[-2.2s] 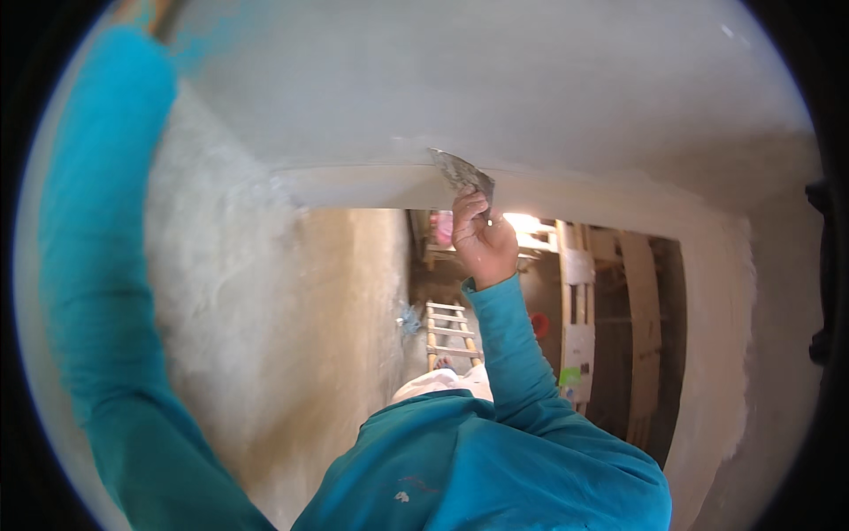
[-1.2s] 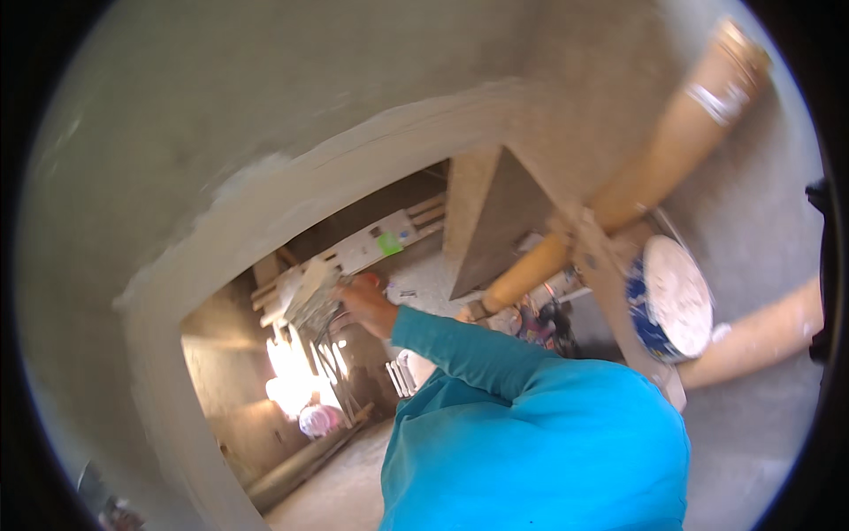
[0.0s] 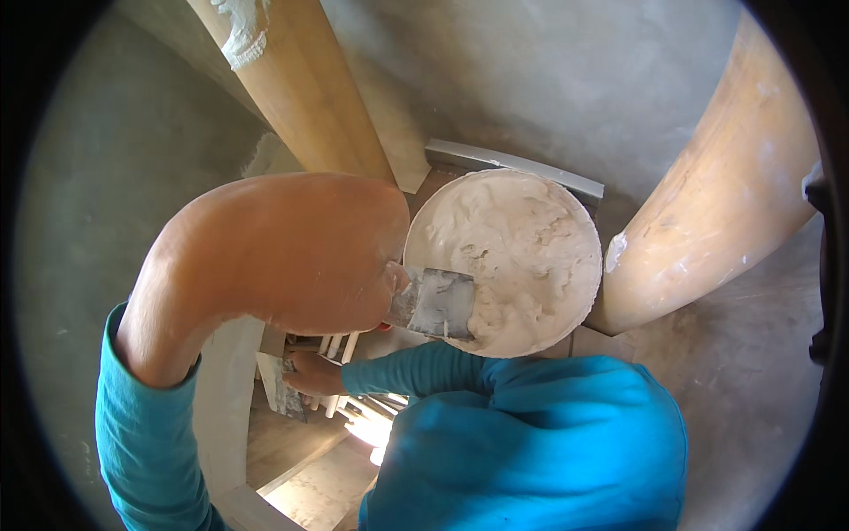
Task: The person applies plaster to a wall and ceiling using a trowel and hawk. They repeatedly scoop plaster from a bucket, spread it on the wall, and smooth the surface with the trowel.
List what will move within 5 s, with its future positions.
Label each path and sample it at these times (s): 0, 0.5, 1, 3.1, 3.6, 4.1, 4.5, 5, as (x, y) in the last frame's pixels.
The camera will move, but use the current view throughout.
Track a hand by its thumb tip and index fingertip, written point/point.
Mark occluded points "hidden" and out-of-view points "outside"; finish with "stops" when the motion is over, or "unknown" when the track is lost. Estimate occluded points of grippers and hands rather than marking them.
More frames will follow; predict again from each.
putty knife with black and yellow handle: (414, 299) (461, 296) (456, 303) (349, 272) (437, 301) (397, 233) (325, 260) (313, 306)
blue tub of plaster: (503, 263) (503, 263) (503, 263) (495, 222) (440, 236) (442, 246) stops
left hand: (361, 276)/(340, 282) (441, 267)/(409, 278) (445, 259)/(432, 266) (512, 360)/(520, 345) (396, 363)/(415, 334) (322, 294)/(327, 271) (279, 235)/(273, 242) (288, 277)/(278, 300)

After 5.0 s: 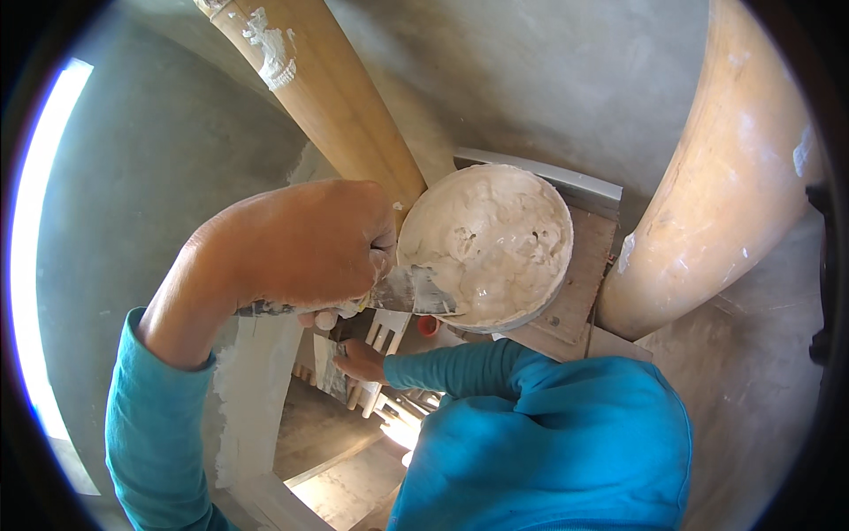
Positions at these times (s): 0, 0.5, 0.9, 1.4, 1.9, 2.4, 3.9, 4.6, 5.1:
wide flat metal plaster scraper: (333, 370) (342, 393) (338, 389) (332, 385) hidden hidden (435, 354) (430, 318) (407, 334)
putty knife with black and yellow handle: (377, 292) (411, 317) (389, 315) (423, 293) (442, 291) (396, 293) (412, 385) (426, 385) (435, 385)
left hand: (357, 267)/(347, 286) (400, 297)/(386, 299) (379, 342)/(366, 313) (407, 318)/(405, 283) (427, 320)/(428, 299) (397, 328)/(382, 288) (414, 399)/(400, 389) (413, 411)/(400, 403) (444, 390)/(436, 382)
right hand: (334, 360)/(337, 361) (335, 360)/(336, 354) (333, 361)/(333, 351) (330, 360)/(330, 356) (336, 361)/(337, 363) (348, 351)/(348, 359) (422, 330)/(409, 345) (425, 301)/(412, 318) (398, 319)/(391, 334)

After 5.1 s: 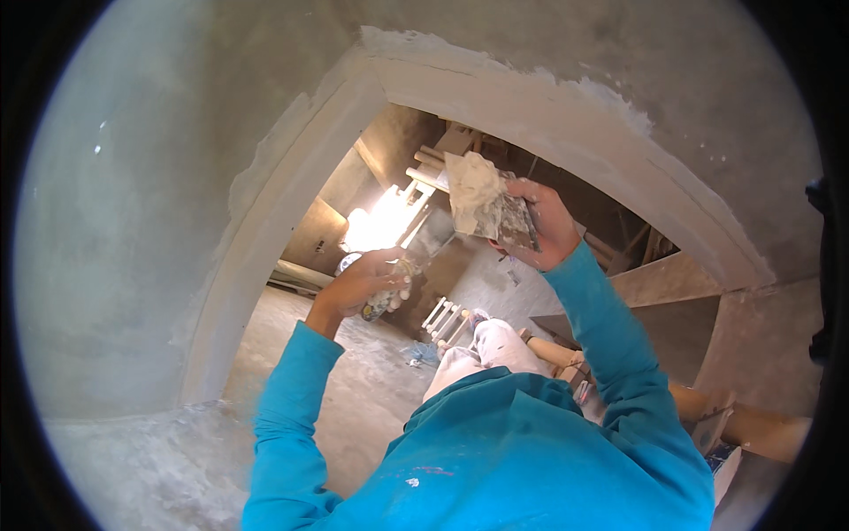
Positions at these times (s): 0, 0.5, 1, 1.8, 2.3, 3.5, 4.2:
wide flat metal plaster scraper: (487, 204) (454, 170) (479, 164) (730, 262) (705, 227) (450, 205) (321, 299)
putty knife with black and yellow handle: (410, 263) (407, 256) (433, 249) (628, 277) (601, 262) (173, 274) (80, 316)
left hand: (405, 280)/(414, 263) (399, 286)/(416, 250) (424, 283)/(447, 252) (604, 295)/(615, 285) (585, 282)/(601, 268) (189, 285)/(186, 271) (92, 320)/(81, 300)
right hand: (509, 186)/(481, 179) (467, 139)/(432, 144) (506, 123)/(462, 130) (747, 263)/(740, 246) (717, 219)/(702, 194) (479, 183)/(450, 176) (356, 264)/(336, 261)

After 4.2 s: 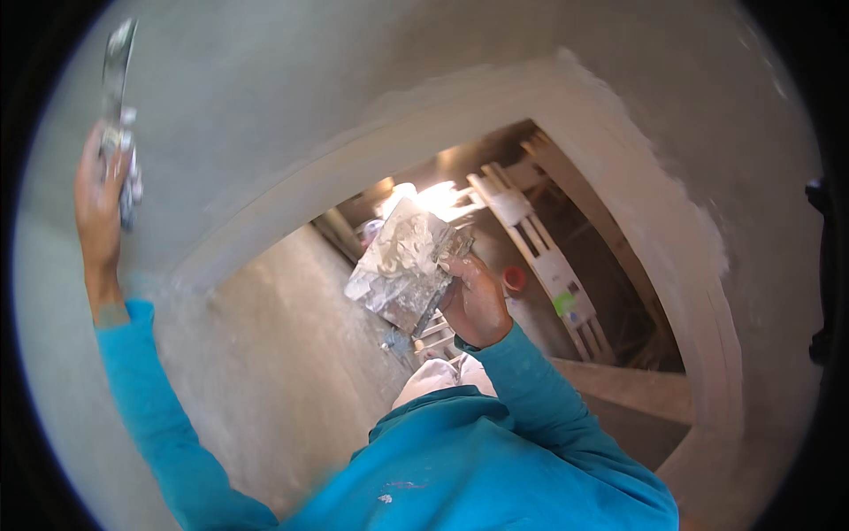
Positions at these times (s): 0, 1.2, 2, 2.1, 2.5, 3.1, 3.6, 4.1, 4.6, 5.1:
wide flat metal plaster scraper: (405, 265) hidden outside stops
putty knife with black and yellow handle: (117, 127) (718, 475) outside outside outside hidden outside outside outside outside
left hand: (129, 140)/(128, 111) (697, 479)/(727, 466) (680, 525)/(695, 528) (681, 523)/(695, 526) outside outside unknown

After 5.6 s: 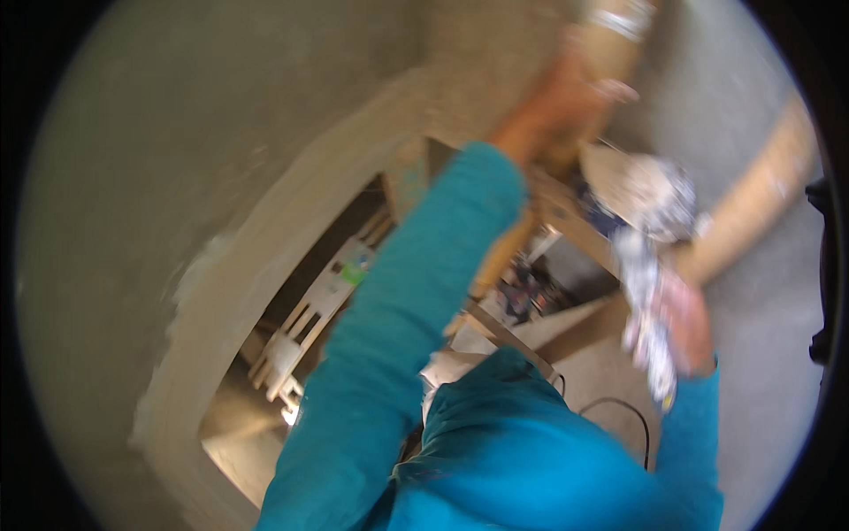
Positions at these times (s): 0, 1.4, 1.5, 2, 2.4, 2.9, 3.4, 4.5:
putty knife with black and yellow handle: (646, 308) (381, 273) (378, 268) (110, 340) (177, 509) (254, 489) (244, 459) (161, 415)
roll of white mesh tape: hidden hidden hidden hidden outside (318, 530) outside outside
right hand: (648, 302)/(628, 292) (385, 292)/(376, 275) (381, 288)/(372, 271) (115, 402)/(96, 378) outside (279, 507)/(275, 503) (264, 477)/(263, 472) (170, 432)/(163, 417)

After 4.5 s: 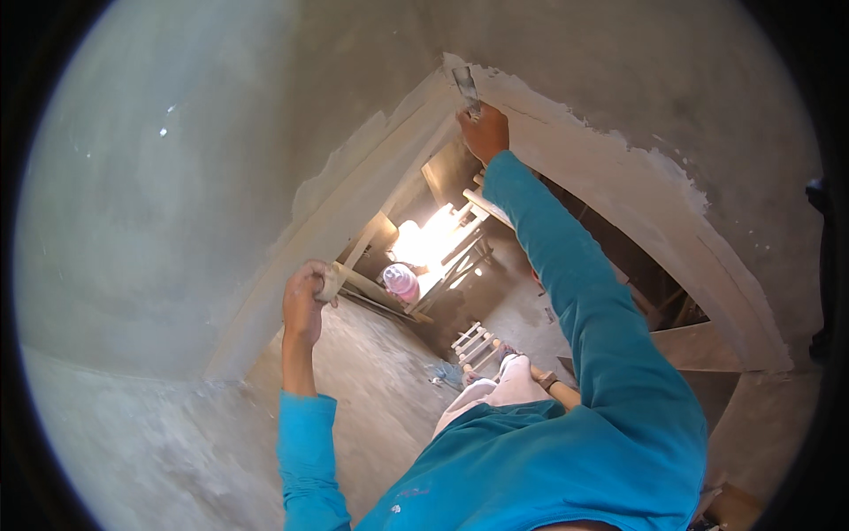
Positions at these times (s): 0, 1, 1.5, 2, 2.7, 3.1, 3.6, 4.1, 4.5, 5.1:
putty knife with black and yellow handle: (472, 102) (451, 88) (454, 90) (451, 90) (447, 94) (447, 94) (446, 105) (445, 104) (447, 108) (445, 116)
roll of white mesh tape: (325, 281) (312, 219) stops
left hand: (323, 281)/(329, 273) (330, 211)/(320, 216) (329, 213)/(321, 218) (329, 212)/(321, 219) (329, 214)/(321, 219) (328, 213)/(320, 217) stops
right hand: (457, 113)/(469, 104) (446, 94)/(454, 95) (446, 96)/(454, 93) (445, 95)/(455, 95) (444, 98)/(451, 92) (442, 103)/(451, 94) (442, 104)/(447, 99) (440, 107)/(446, 91) (446, 117)/(453, 95) (442, 124)/(448, 99)

